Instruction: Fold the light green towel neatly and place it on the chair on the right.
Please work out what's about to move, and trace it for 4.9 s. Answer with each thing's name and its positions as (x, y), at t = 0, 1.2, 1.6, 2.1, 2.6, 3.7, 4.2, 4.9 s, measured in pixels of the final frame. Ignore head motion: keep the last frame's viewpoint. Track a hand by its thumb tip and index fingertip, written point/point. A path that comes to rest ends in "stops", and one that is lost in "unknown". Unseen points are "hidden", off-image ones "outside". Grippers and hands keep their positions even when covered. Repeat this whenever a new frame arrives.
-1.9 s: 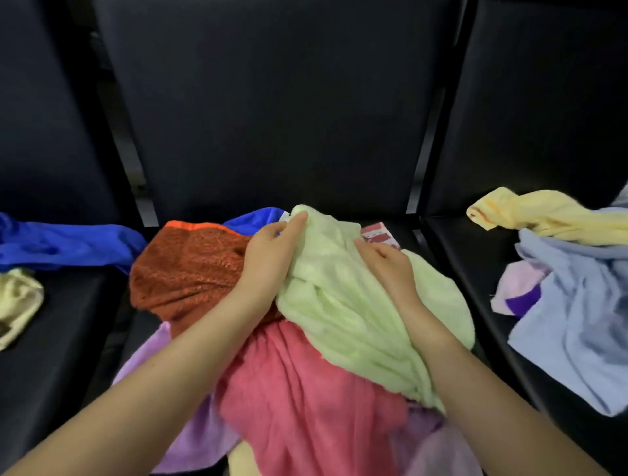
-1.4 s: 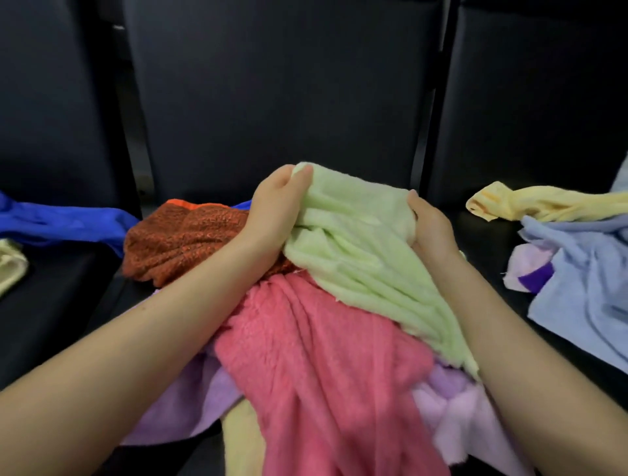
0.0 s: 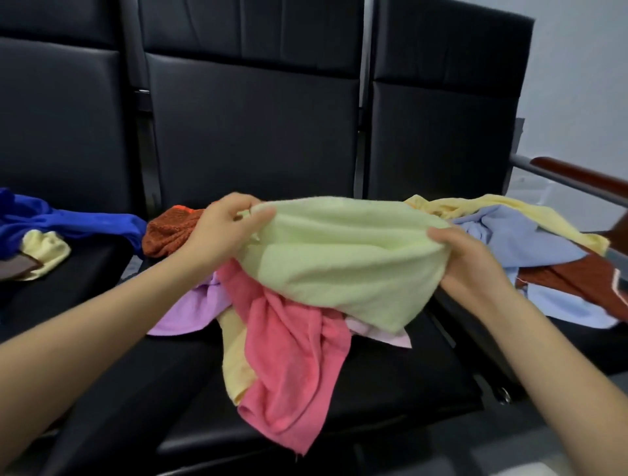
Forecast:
light green towel: (343, 257) (304, 304) (308, 303) (318, 280) (299, 262) (297, 280) (293, 288) (301, 274)
left hand: (272, 209)/(268, 222) (257, 211)/(257, 232) (258, 244)/(240, 269) (241, 194)/(233, 224) (185, 168)/(198, 189) (204, 162)/(189, 158) (193, 238)/(195, 254) (138, 207)/(163, 214)
right hand: (421, 231)/(404, 219) (291, 339)/(301, 350) (333, 316)/(345, 314) (381, 233)/(364, 263) (310, 150)/(293, 178) (347, 170)/(358, 162) (367, 261)/(370, 279) (388, 225)/(376, 235)

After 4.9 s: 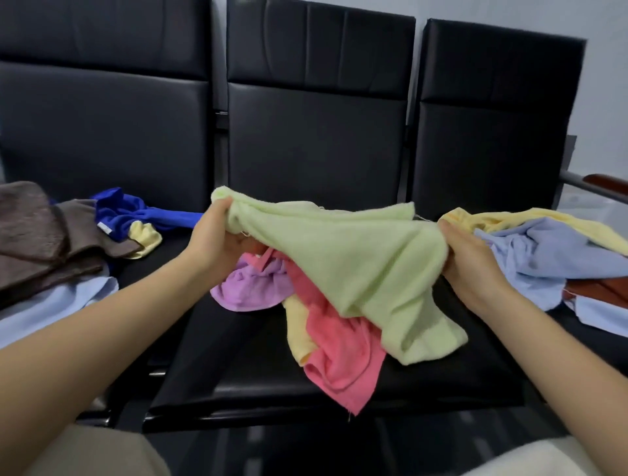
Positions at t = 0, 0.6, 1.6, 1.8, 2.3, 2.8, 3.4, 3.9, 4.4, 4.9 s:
light green towel: (358, 260) (355, 269) (352, 259) (342, 266) (352, 271) (351, 253) (339, 275) (335, 270) (330, 263) (335, 266)
left hand: (236, 200)/(253, 205) (301, 241)/(297, 253) (265, 185)/(266, 193) (298, 219)/(283, 226) (294, 252)/(294, 264) (249, 181)/(258, 184) (280, 254)/(257, 266) (312, 248)/(291, 270) (332, 285)/(329, 294) (294, 236)/(284, 250)
right hand: (435, 223)/(425, 230) (411, 258)/(405, 269) (414, 221)/(405, 221) (400, 256)/(398, 266) (408, 299)/(402, 301) (430, 227)/(418, 244) (411, 270)/(419, 252) (347, 322)/(351, 327) (359, 272)/(376, 299) (400, 265)/(399, 277)

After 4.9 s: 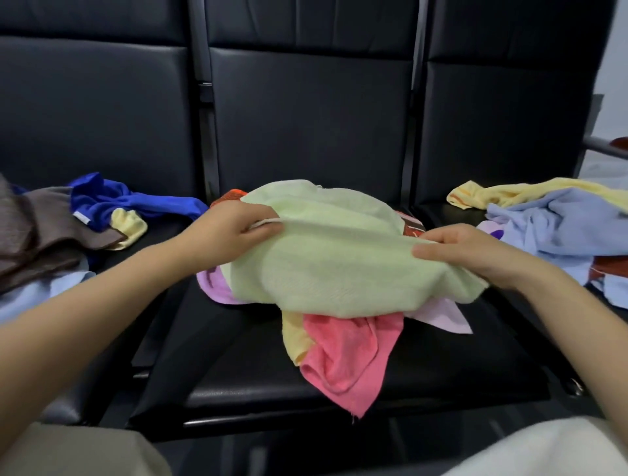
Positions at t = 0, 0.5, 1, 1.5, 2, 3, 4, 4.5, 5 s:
light green towel: (334, 253) (327, 248) (323, 252) (322, 257) (326, 260) (325, 280) (324, 293) (324, 289) (339, 181)
left hand: (285, 221)/(275, 236) (271, 210)/(267, 224) (284, 218)/(265, 242) (283, 233)/(263, 255) (270, 216)/(260, 245) (242, 204)/(232, 225) (269, 241)/(270, 246) (262, 240)/(260, 244) (234, 66)/(233, 81)
right hand: (408, 250)/(406, 262) (391, 220)/(388, 218) (377, 234)/(377, 242) (388, 225)/(390, 231) (415, 221)/(406, 227) (405, 216)/(400, 225) (405, 251)/(404, 255) (406, 254)/(403, 250) (473, 56)/(461, 54)

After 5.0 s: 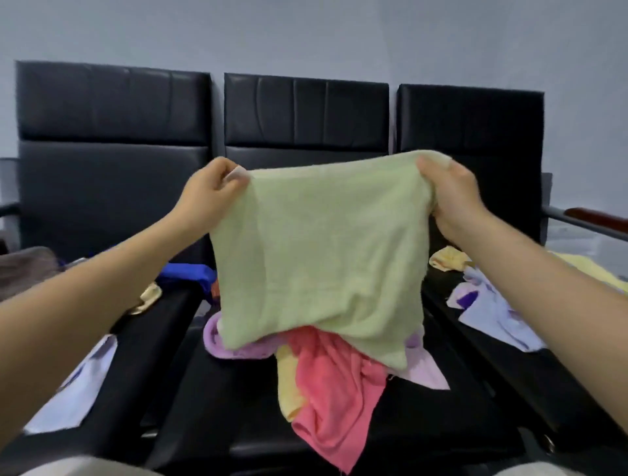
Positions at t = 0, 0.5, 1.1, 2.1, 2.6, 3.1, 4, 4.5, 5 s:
light green towel: (324, 250) (310, 221) (313, 328) (304, 334) (305, 330) (309, 329) (313, 359) (307, 338) (313, 314)
left hand: (245, 171)/(243, 179) (198, 22)/(201, 32) (251, 228)/(247, 235) (314, 405)/(315, 396) (325, 419)/(312, 402) (278, 344)/(243, 345) (262, 398)/(240, 419) (241, 302)/(242, 311) (239, 258)/(247, 262)
right hand: (416, 163)/(408, 160) (414, 85)/(404, 81) (380, 231)/(379, 231) (347, 448)/(363, 409) (357, 373)/(364, 392) (384, 322)/(379, 335) (390, 383)/(391, 404) (376, 290)/(371, 295) (380, 269)/(380, 272)

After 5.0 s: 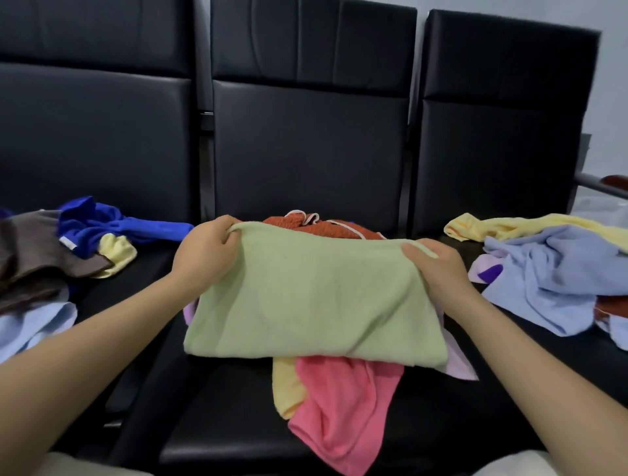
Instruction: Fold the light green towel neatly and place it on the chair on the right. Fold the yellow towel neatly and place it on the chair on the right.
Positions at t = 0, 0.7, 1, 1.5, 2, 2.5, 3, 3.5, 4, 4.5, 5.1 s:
light green towel: (319, 294) (318, 301) (326, 303) (381, 333) (347, 354) (357, 342) (307, 330) (321, 318) outside outside outside
left hand: (231, 225)/(240, 229) (233, 252)/(225, 270) (247, 270)/(220, 276) (260, 266)/(264, 263) (283, 283)/(300, 281) (337, 275)/(338, 278) (261, 273)/(262, 263) (299, 253)/(291, 255) (539, 281)/(509, 257) (549, 310)/(529, 322) (523, 288)/(518, 301)
right hand: (401, 244)/(402, 248) (393, 264)/(399, 276) (415, 253)/(415, 253) (485, 263)/(481, 270) (384, 263)/(371, 274) (382, 276)/(389, 275) (350, 295)/(374, 312) (342, 282)/(337, 276) (589, 280)/(593, 276) outside (622, 229)/outside

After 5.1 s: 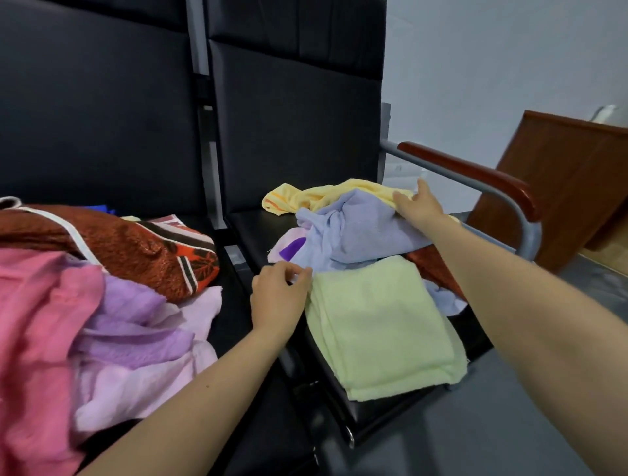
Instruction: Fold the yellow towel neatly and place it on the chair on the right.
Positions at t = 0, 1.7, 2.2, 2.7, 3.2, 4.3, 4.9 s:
yellow towel: (348, 190) (80, 21) (79, 191) (79, 295) (100, 277) outside outside
pale blue-gray towel: (355, 231) (355, 231) (284, 266) (309, 224) (331, 231) (155, 245) (155, 245)
left hand: (309, 265)/(305, 280) outside unknown
right hand: (395, 191)/(416, 182) outside (275, 269)/(288, 266) (340, 143)/(346, 154) (351, 171)/(369, 178) outside outside

